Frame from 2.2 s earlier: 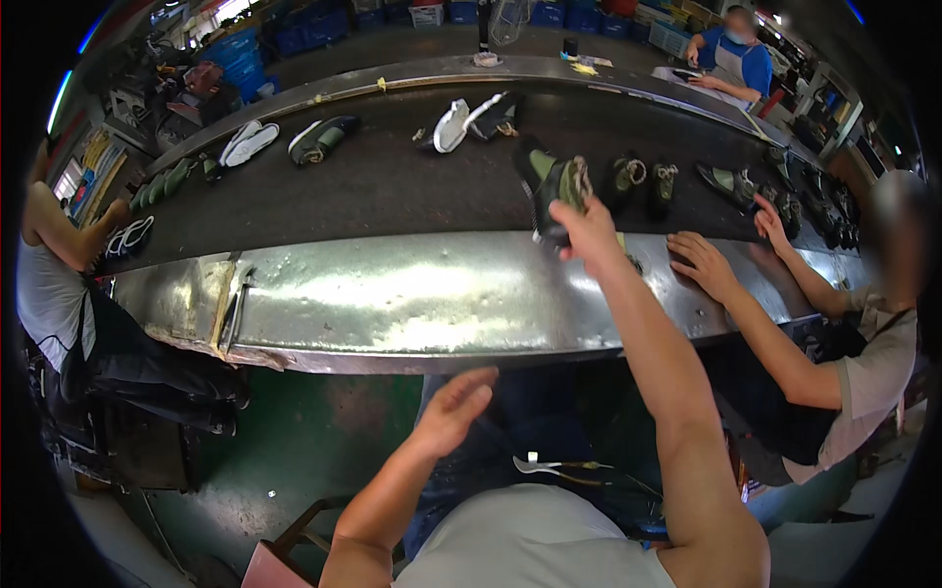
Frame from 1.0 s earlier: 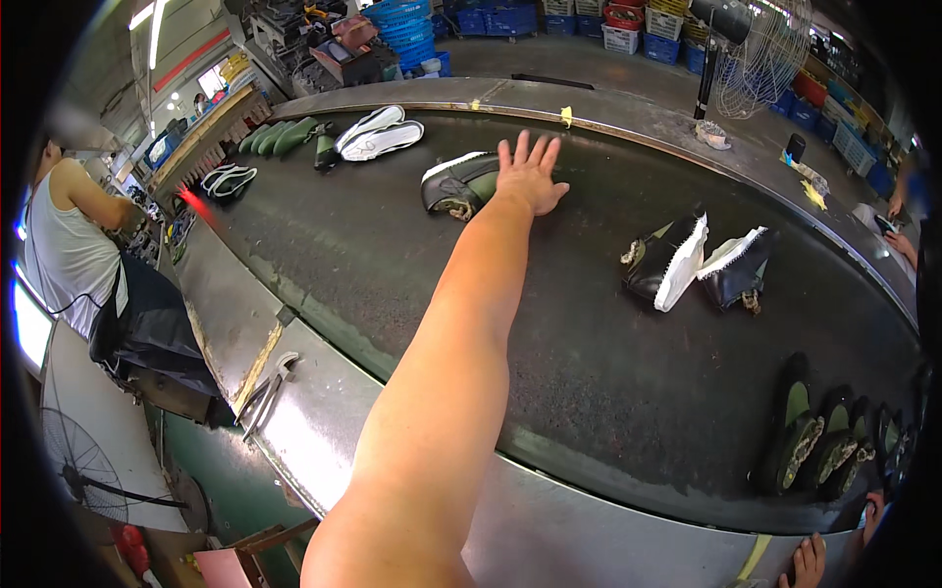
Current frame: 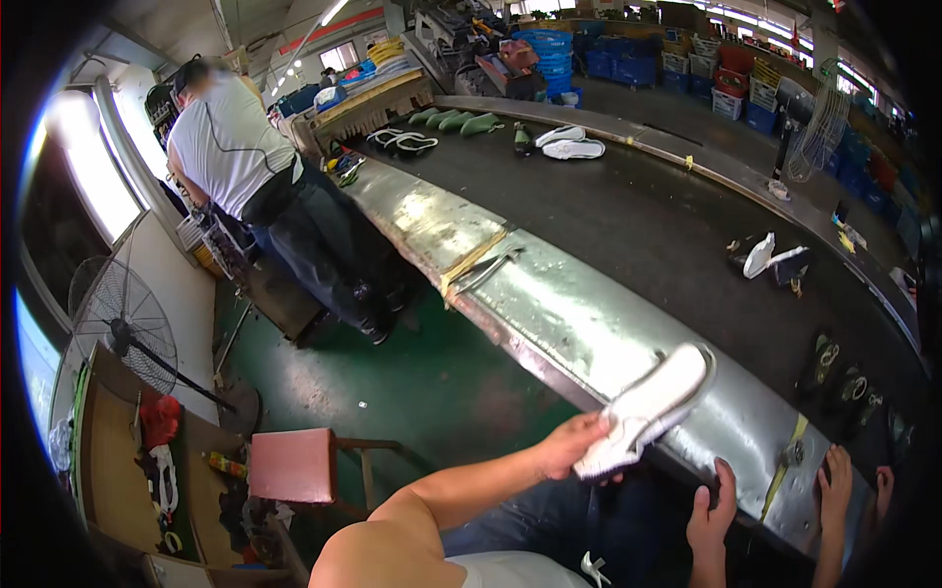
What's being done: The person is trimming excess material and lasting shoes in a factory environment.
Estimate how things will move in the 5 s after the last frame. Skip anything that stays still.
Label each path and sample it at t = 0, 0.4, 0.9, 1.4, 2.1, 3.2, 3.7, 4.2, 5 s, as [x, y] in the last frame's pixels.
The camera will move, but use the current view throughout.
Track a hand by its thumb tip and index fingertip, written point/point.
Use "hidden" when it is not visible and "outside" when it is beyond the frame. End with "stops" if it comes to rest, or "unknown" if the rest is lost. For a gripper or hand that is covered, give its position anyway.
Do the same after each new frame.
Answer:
green and black shoe with white insole: [648, 410] [610, 531] [583, 560] [593, 566] [585, 586] outside outside outside outside
left hand: [610, 417]/[627, 423] [581, 508]/[603, 543] [547, 530]/[565, 561] [541, 524]/[562, 557] [554, 585]/[576, 560] [586, 573]/[598, 555] [579, 570]/[589, 564] [584, 562]/[579, 563] [587, 564]/[585, 562]
right hand: [703, 490]/[718, 465] [649, 550]/[657, 526] [612, 573]/[615, 577] [622, 581]/[627, 565] outside/[622, 575] [593, 587]/[599, 567] [617, 569]/[612, 565] [665, 553]/[656, 552] [596, 575]/[606, 585]

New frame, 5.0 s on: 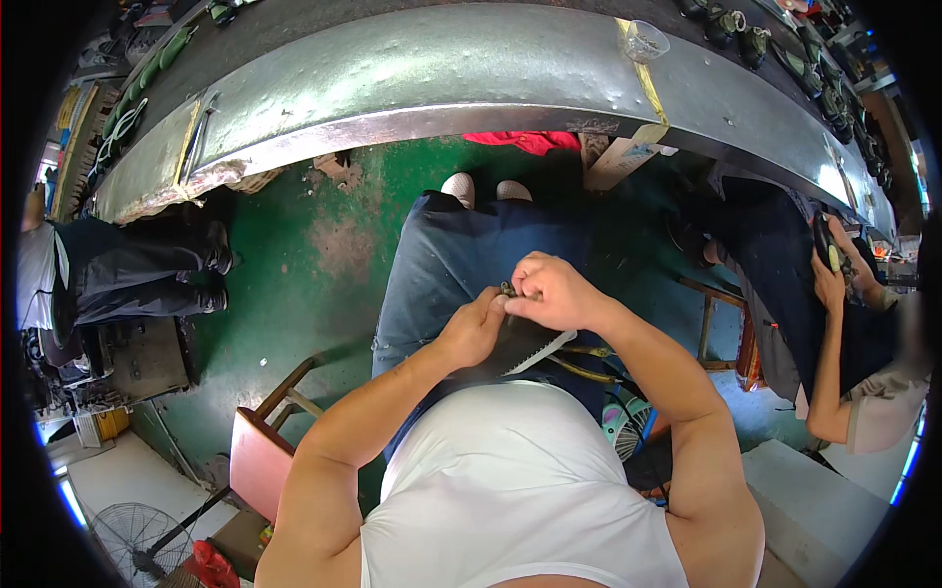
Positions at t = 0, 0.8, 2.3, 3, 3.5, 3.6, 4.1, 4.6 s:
green and black shoe with white insole: [521, 338] [518, 321] [522, 298] [519, 307] [489, 316] [484, 308] [425, 313] [435, 312]
lasting pliers with yellow handles: [571, 359] [571, 359] [571, 359] [571, 359] [571, 359] [571, 359] [557, 354] [451, 315]
left hand: [499, 295]/[501, 295] [516, 354]/[491, 280] [511, 303]/[502, 282] [510, 220]/[518, 232] [484, 177]/[465, 169] [499, 229]/[491, 193] [447, 311]/[411, 230] [415, 278]/[417, 234]
right hand: [515, 297]/[538, 299] [476, 274]/[496, 278] [528, 306]/[530, 301] [550, 248]/[546, 239] [510, 254]/[511, 241] [521, 230]/[499, 232] [586, 381]/[584, 344] [489, 339]/[473, 345]

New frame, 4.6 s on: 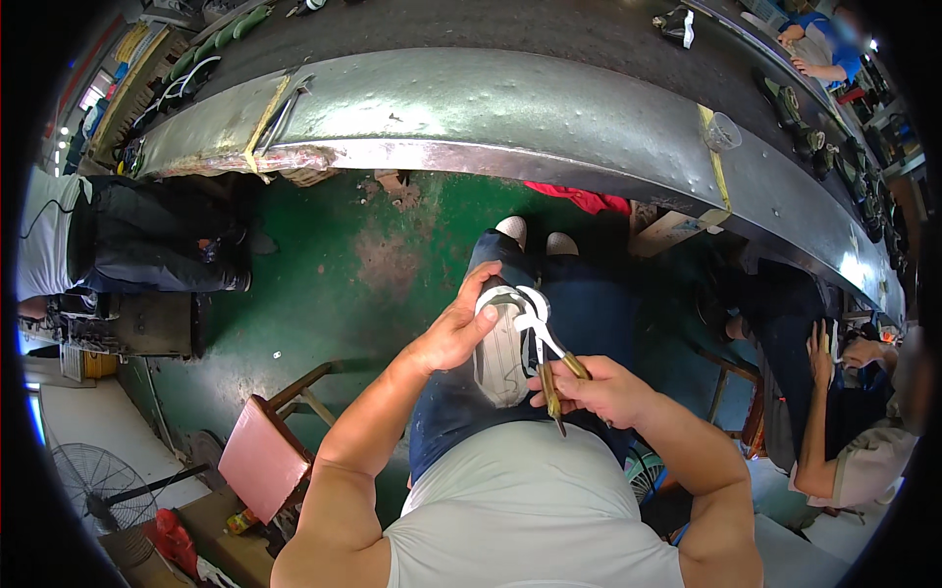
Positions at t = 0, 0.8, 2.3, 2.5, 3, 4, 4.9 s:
green and black shoe with white insole: [505, 344] [507, 339] [517, 338] [513, 337] [556, 324] [569, 360] [565, 360]
lasting pliers with yellow handles: [545, 348] [550, 329] [557, 292] [545, 319] [582, 417] hidden [580, 423]
left hand: [495, 309]/[499, 268] [500, 296]/[501, 270] [507, 289]/[513, 266] [504, 291]/[509, 269] [539, 334]/[535, 270] [572, 381]/[555, 314] [555, 320]/[560, 304]
right hand: [558, 376]/[538, 380] [547, 342]/[553, 356] [538, 327]/[545, 322] [538, 337]/[548, 330] [604, 397]/[601, 379] [591, 348]/[563, 360] [583, 348]/[559, 354]

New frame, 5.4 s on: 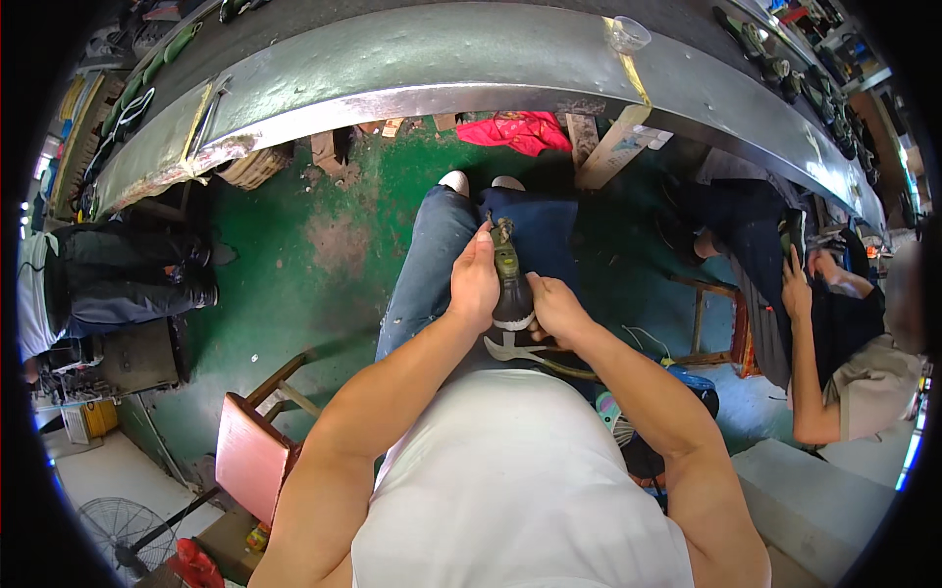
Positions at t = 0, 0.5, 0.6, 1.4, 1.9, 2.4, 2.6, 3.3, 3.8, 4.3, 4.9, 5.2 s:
green and black shoe with white insole: [509, 285] [512, 276] [510, 274] [487, 214] [503, 281] [509, 286] [517, 289] [510, 280] [516, 275] [515, 278] [514, 271] [493, 235]
lasting pliers with yellow handles: [536, 357] [536, 357] [536, 357] [536, 357] [575, 356] [545, 322] [539, 313] [538, 305] [565, 279] [548, 268] [552, 288] [588, 292]
left hand: [485, 231]/[494, 223] [486, 219]/[491, 219] [484, 217]/[488, 217] [489, 231]/[464, 196] [497, 250]/[490, 261] [485, 314]/[502, 274] [495, 331]/[494, 278] [470, 268]/[482, 272] [503, 289]/[509, 252] [497, 300]/[493, 264] [495, 325]/[480, 270] [503, 230]/[481, 191]
right hand: [532, 277]/[523, 302] [514, 313]/[512, 235] [511, 309]/[509, 234] [527, 271]/[544, 212] [585, 384]/[581, 355] [561, 353]/[559, 329] [560, 334]/[553, 298] [551, 332]/[552, 311] [573, 315]/[579, 317] [551, 289]/[563, 291] [555, 308]/[558, 318] [588, 304]/[577, 313]

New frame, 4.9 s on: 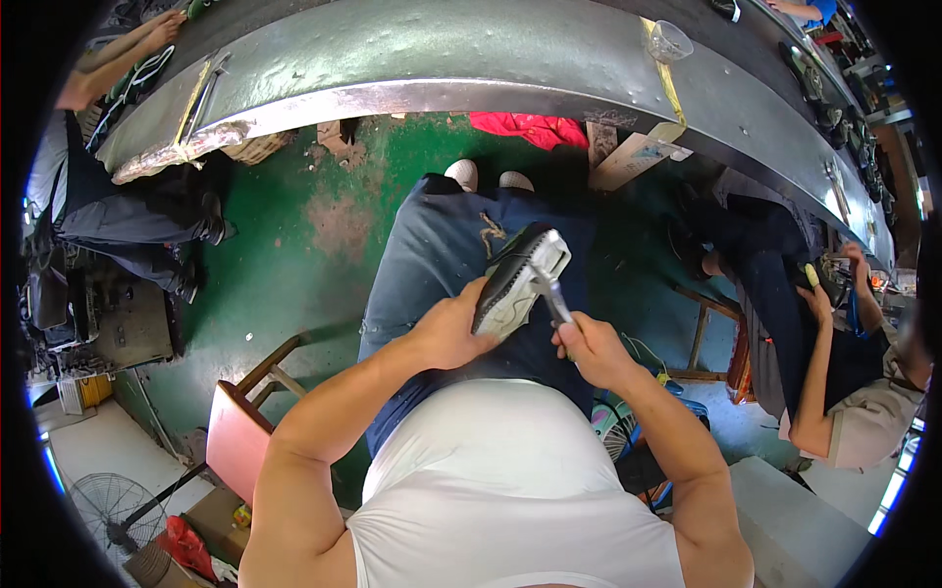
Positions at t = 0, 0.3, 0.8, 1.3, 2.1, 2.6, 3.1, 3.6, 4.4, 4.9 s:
green and black shoe with white insole: [520, 284] [503, 256] [528, 291] [527, 291] [535, 293] [535, 290] [539, 300] [512, 307] [508, 306] [504, 306]
lasting pliers with yellow handles: [558, 306] [595, 313] [562, 315] [565, 316] [574, 316] [572, 302] [578, 308] [550, 300] [540, 305] [536, 303]
left hand: [495, 339]/[483, 279] [514, 252]/[494, 205] [507, 300]/[504, 276] [502, 290]/[500, 286] [516, 281]/[513, 281] [523, 278]/[519, 273] [530, 289]/[527, 284] [495, 263]/[515, 278] [495, 277]/[505, 266] [495, 276]/[503, 263]
right hand: [559, 328]/[560, 335] [593, 325]/[580, 331] [563, 350]/[568, 343] [566, 350]/[573, 350] [583, 348]/[585, 332] [575, 337]/[573, 327] [587, 344]/[588, 337] [560, 319]/[584, 329] [544, 334]/[562, 343] [534, 331]/[535, 346]

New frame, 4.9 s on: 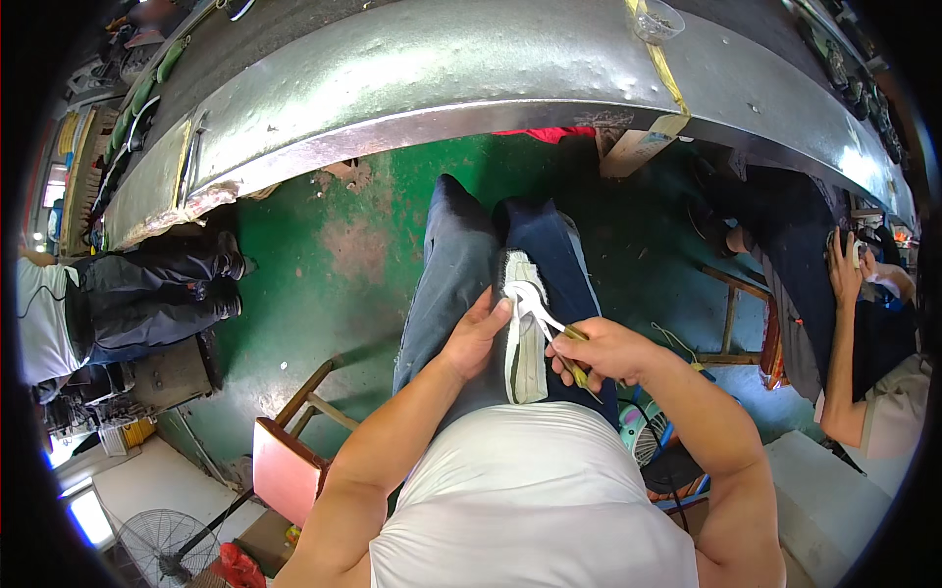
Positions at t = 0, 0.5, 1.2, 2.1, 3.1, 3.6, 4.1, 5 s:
lasting pliers with yellow handles: [551, 326] [556, 335] [572, 265] [566, 356] [565, 375] [563, 371] [558, 359] [552, 324]
left hand: [508, 299]/[516, 281] [516, 294]/[520, 281] [529, 291]/[519, 291] [540, 295]/[532, 290] [535, 319]/[519, 287] [529, 309]/[513, 282] [507, 337]/[500, 309] [536, 332]/[501, 295]
right hand: [552, 351]/[555, 365] [557, 354]/[551, 364] [579, 288]/[586, 303] [598, 369]/[585, 332] [586, 379]/[588, 365] [586, 383]/[590, 370] [567, 381]/[584, 374] [558, 332]/[578, 334]

